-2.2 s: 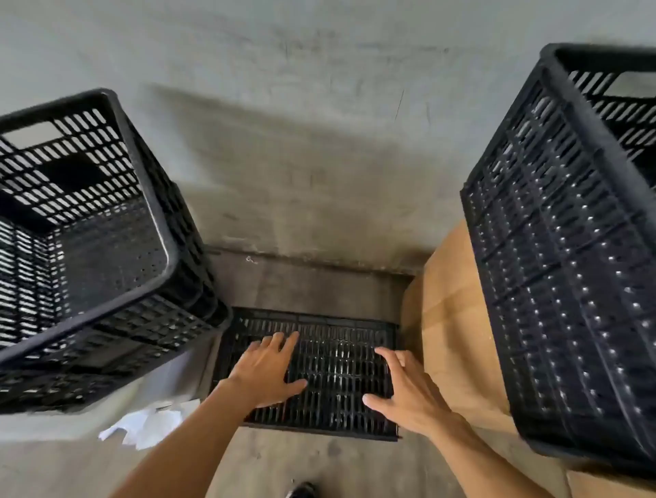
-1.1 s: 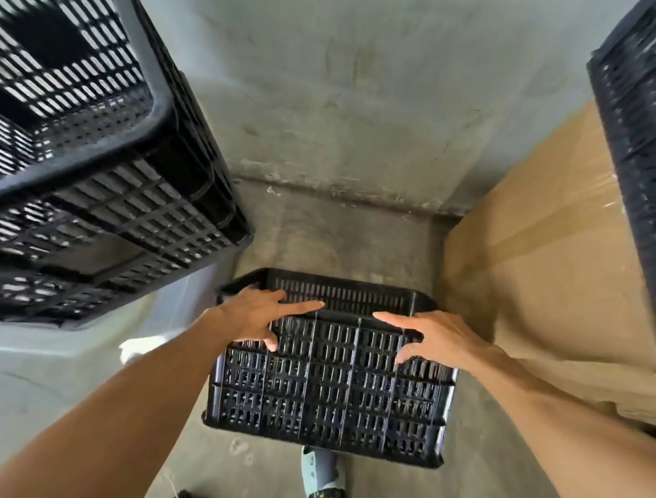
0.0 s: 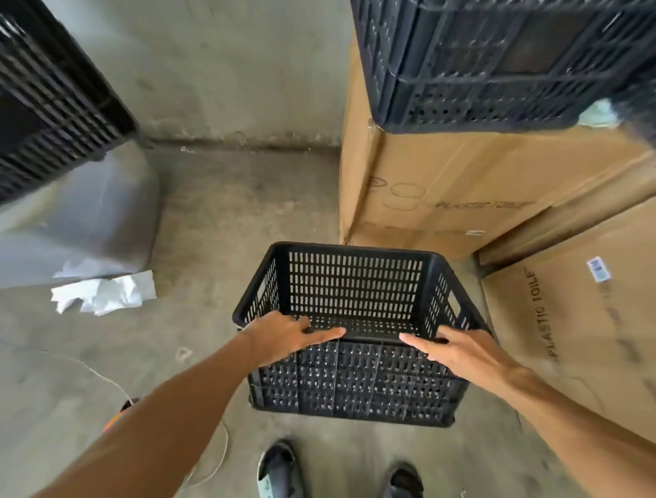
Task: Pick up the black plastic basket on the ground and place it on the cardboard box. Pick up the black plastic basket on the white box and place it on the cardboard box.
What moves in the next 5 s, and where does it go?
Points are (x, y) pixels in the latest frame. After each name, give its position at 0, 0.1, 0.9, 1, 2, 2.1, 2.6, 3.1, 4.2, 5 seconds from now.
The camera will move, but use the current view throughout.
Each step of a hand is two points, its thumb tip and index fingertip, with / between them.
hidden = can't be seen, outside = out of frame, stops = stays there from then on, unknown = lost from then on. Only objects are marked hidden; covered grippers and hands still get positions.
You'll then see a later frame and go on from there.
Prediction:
black plastic basket: (357, 331) (376, 324) (386, 330) (381, 330) (372, 326) (372, 326) (358, 307) stops
black plastic basket: (51, 103) (51, 103) (51, 103) (51, 103) (51, 103) (51, 103) (51, 103) (51, 103) (7, 76) (12, 103)
left hand: (297, 331)/(347, 325) (318, 335)/(368, 329) (333, 332)/(320, 295) (319, 326)/(298, 290) (302, 333)/(293, 292) (304, 335)/(293, 291) (304, 314)/(276, 282) outside outside outside
right hand: (466, 364)/(402, 323) (477, 352)/(420, 329) (459, 343)/(469, 315) (460, 338)/(483, 311) (468, 333)/(481, 302) (468, 332)/(480, 301) (442, 317)/(446, 295) (192, 208)/(241, 176) outside outside

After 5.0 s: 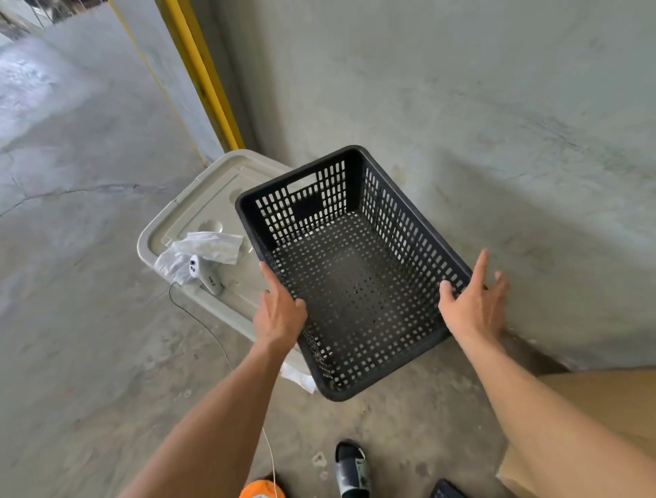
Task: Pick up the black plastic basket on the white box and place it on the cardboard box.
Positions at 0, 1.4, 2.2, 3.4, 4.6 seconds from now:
black plastic basket: (351, 272) (364, 263) (368, 263) outside outside
left hand: (292, 305)/(260, 261) (279, 237)/(262, 196) (273, 233)/(263, 191) (155, 413)/(147, 311) outside
right hand: (445, 282)/(488, 253) (473, 257)/(494, 225) (477, 255)/(497, 226) outside outside

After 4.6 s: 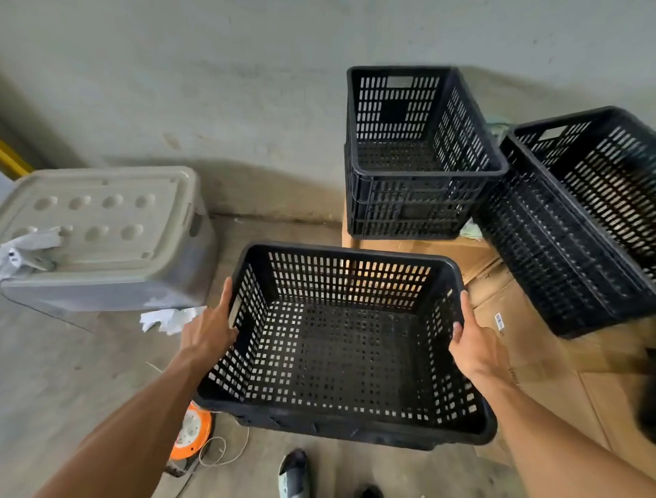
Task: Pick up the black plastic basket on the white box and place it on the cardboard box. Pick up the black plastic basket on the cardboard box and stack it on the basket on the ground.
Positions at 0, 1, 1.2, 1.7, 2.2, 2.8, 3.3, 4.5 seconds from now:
black plastic basket: (346, 344) (371, 347) (374, 347) (372, 346) (371, 343) (379, 331) stops
left hand: (233, 331)/(225, 275) (300, 324)/(299, 291) (301, 330)/(298, 297) (300, 342)/(292, 309) (302, 339)/(295, 308) (319, 318)/(303, 290) (316, 318)/(300, 293) (318, 294)/(304, 269)
right hand: (458, 323)/(471, 290) (453, 349)/(464, 329) (453, 345)/(464, 323) (450, 332)/(457, 310) (448, 333)/(456, 312) (447, 316)/(459, 299) (444, 328)/(462, 311) (412, 296)/(427, 283)

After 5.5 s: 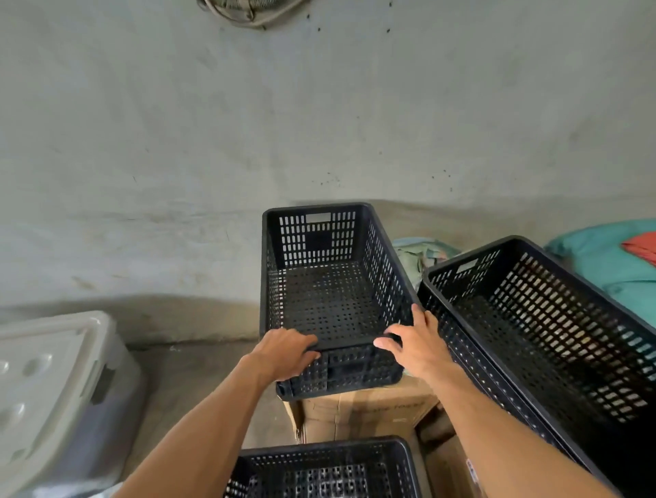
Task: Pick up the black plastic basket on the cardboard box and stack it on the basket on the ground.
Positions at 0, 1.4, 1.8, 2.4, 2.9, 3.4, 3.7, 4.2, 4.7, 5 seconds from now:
black plastic basket: (333, 298) (311, 314) (319, 323) (316, 321) (310, 323) (293, 356) (280, 404) outside outside outside
left hand: (316, 350)/(307, 348) (277, 362)/(268, 349) (269, 270)/(272, 232) (252, 264)/(268, 229) (234, 271)/(248, 232) (170, 311)/(182, 257) (124, 385)/(133, 316) outside/(102, 454) outside/(171, 475) outside/(172, 486)
right hand: (377, 339)/(384, 334) (397, 343)/(432, 326) (394, 339)/(422, 329) (396, 342)/(424, 326) (401, 350)/(430, 330) (413, 359)/(437, 324) (414, 387)/(431, 346) outside/(451, 467) outside/(461, 463) outside/(460, 465)

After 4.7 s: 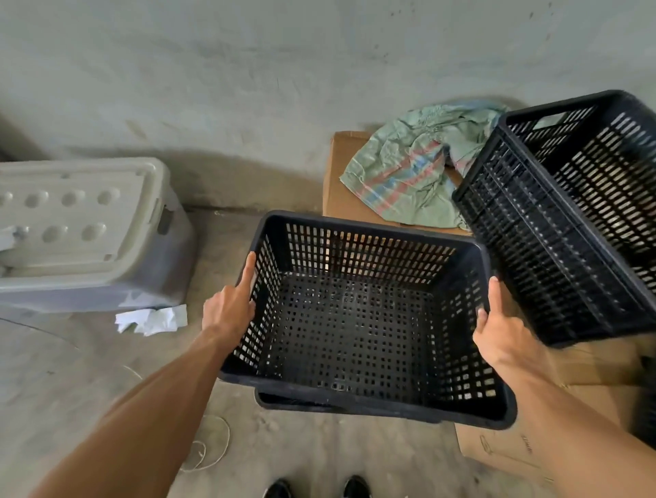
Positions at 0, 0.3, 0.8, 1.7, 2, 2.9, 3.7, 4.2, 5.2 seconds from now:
black plastic basket: (367, 318) (361, 321) (362, 319) (353, 311) (354, 309) (363, 310) stops
black plastic basket: (569, 216) (569, 216) (569, 216) (569, 216) (569, 216) (569, 216) (569, 216) (569, 216) (613, 220)
left hand: (247, 303)/(245, 250) (253, 310)/(247, 258) (252, 333)/(242, 280) (249, 328)/(241, 278) (248, 330)/(240, 279) (285, 297)/(252, 255) (284, 320)/(261, 277) (341, 309)/(327, 270) (585, 232)/(576, 213)
right hand: (486, 307)/(503, 275) (486, 309)/(502, 277) (483, 313)/(497, 280) (479, 310)/(494, 280) (479, 310)/(493, 279) (477, 296)/(513, 270) (472, 334)/(494, 305) (524, 336)/(552, 312) outside

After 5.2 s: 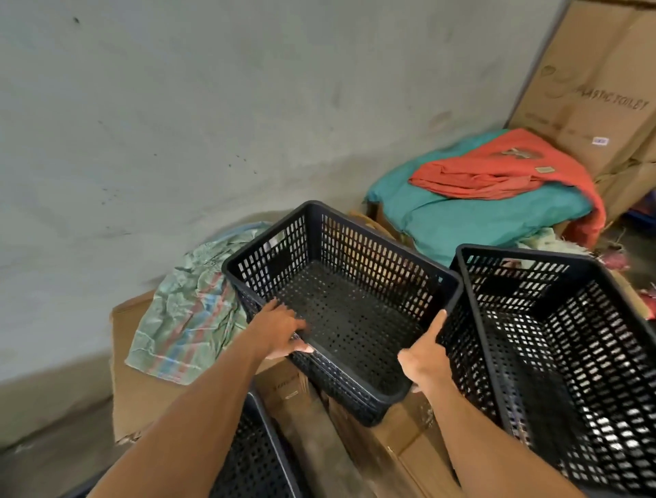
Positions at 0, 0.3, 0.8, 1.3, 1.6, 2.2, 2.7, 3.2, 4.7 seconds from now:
black plastic basket: (343, 306) (335, 308) (324, 317) (330, 308) (328, 307) (321, 301) (257, 275) (127, 362) outside
left hand: (310, 347)/(307, 324) (324, 343)/(308, 328) (298, 332)/(292, 306) (234, 296)/(215, 262) (230, 303)/(223, 263) (211, 304)/(199, 265) (62, 307)/(26, 252) outside outside
right hand: (401, 350)/(449, 311) (425, 324)/(457, 292) (416, 326)/(434, 286) (417, 304)/(429, 265) (418, 304)/(429, 261) (416, 284)/(428, 251) (365, 251)/(378, 203) (238, 328)/(248, 264) (248, 493)/(243, 414)

